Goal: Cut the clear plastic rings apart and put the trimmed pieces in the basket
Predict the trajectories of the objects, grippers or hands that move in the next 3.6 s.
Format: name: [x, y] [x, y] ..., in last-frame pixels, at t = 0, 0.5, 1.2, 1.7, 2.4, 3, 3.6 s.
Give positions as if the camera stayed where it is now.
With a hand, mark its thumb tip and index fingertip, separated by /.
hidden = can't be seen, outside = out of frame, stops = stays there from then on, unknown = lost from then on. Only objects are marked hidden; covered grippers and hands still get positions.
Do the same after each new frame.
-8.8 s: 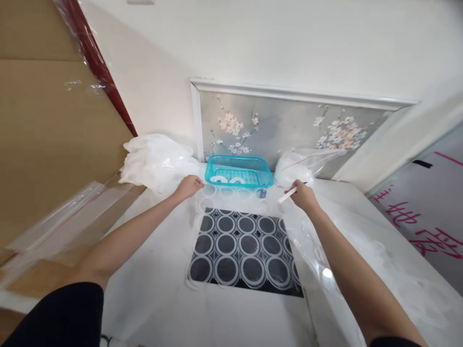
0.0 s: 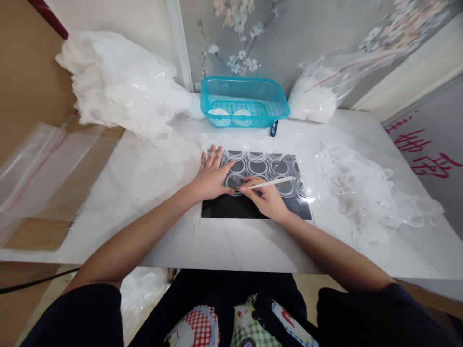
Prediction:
white craft knife: [268, 183] [303, 139] [290, 182] [304, 173] [316, 183] [315, 187] [349, 174]
sheet of clear plastic rings: [257, 169] [253, 165] [253, 164] [257, 164] [250, 161] stops
left hand: [233, 193]/[233, 162] [231, 193]/[235, 150] [257, 192]/[255, 159] [257, 194]/[254, 148] [281, 190]/[280, 151] [282, 191]/[280, 152] [292, 190]/[289, 149]
right hand: [242, 189]/[238, 192] [276, 139]/[267, 141] [267, 184]/[261, 187] [287, 163]/[278, 163] [295, 183]/[286, 187] [290, 188]/[283, 187] [324, 166]/[313, 169]

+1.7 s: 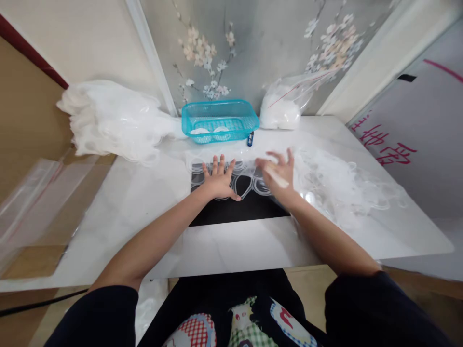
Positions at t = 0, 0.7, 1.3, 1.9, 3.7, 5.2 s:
white craft knife: [275, 176] [288, 184] [288, 187] [312, 172] [368, 171] [210, 170]
left hand: [240, 200]/[233, 160] [262, 194]/[257, 159] [262, 195]/[257, 160] [271, 193]/[263, 157] [262, 187]/[255, 162] [197, 188]/[193, 166]
right hand: [260, 169]/[252, 170] [269, 186]/[264, 191] [267, 191]/[262, 191] [290, 168]/[285, 172] [337, 169]/[330, 172] [195, 181]/[195, 185]

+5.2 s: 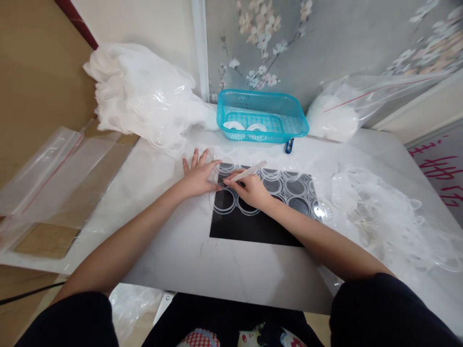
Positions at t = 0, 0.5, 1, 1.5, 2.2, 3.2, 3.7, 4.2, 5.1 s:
white craft knife: [245, 173] [294, 143] [276, 177] [276, 175] [307, 179] [343, 167] [334, 190] [333, 188] [359, 186]
left hand: [222, 188]/[220, 162] [222, 194]/[218, 149] unknown
right hand: [226, 183]/[223, 187] [264, 133]/[255, 133] [252, 181]/[248, 186] [253, 181]/[250, 187] [282, 172]/[275, 171] [327, 152]/[317, 150] [306, 186]/[296, 188] [305, 186]/[295, 187] [343, 164]/[333, 163]

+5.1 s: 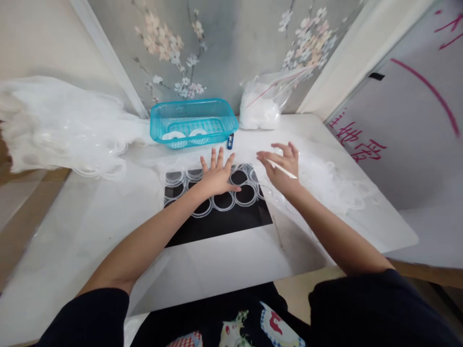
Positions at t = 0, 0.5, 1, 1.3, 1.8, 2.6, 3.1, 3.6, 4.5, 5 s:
white craft knife: [280, 168] [302, 170] [283, 172] [283, 173] [308, 132] [291, 148] [266, 141] [289, 152] [303, 167] [200, 195]
left hand: [241, 187]/[233, 154] [255, 184]/[247, 153] [255, 184]/[247, 153] [256, 184]/[248, 154] [254, 187]/[254, 154] [167, 188]/[167, 175] [157, 158]/[158, 162] [170, 169]/[166, 162] [177, 225]/[175, 213] [169, 224]/[173, 210]
right hand: [263, 153]/[259, 153] [278, 163]/[271, 162] [263, 173]/[256, 177] [263, 173]/[257, 176] [294, 134]/[284, 134] [270, 147]/[264, 152] [252, 130]/[244, 135] [271, 146]/[266, 153] [292, 165]/[290, 169] [176, 217]/[175, 211]

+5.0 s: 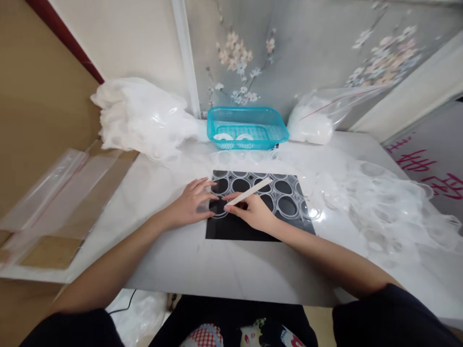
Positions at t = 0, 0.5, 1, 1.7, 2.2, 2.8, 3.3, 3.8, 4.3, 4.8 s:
white craft knife: [248, 193] [243, 198] [244, 197] [244, 198] [245, 199] [247, 168] [260, 189] [261, 208] [291, 195] [272, 199]
single clear plastic ring: hidden hidden hidden hidden hidden hidden [237, 210] [243, 218] [259, 198] [259, 208]
left hand: [213, 213]/[217, 201] [218, 224]/[215, 220] [213, 225]/[217, 221] [210, 224]/[216, 219] [209, 224]/[218, 218] [215, 221]/[218, 225] [224, 231]/[221, 223] [217, 214]/[216, 210] [224, 223]/[217, 219] [211, 206]/[211, 200]
right hand: [225, 208]/[222, 203] [222, 211]/[220, 212] [222, 211]/[221, 211] [222, 211]/[222, 212] [223, 211]/[222, 213] [237, 162]/[234, 166] [241, 198]/[242, 197] [254, 208]/[253, 209] [270, 194]/[271, 195] [262, 199]/[262, 200]

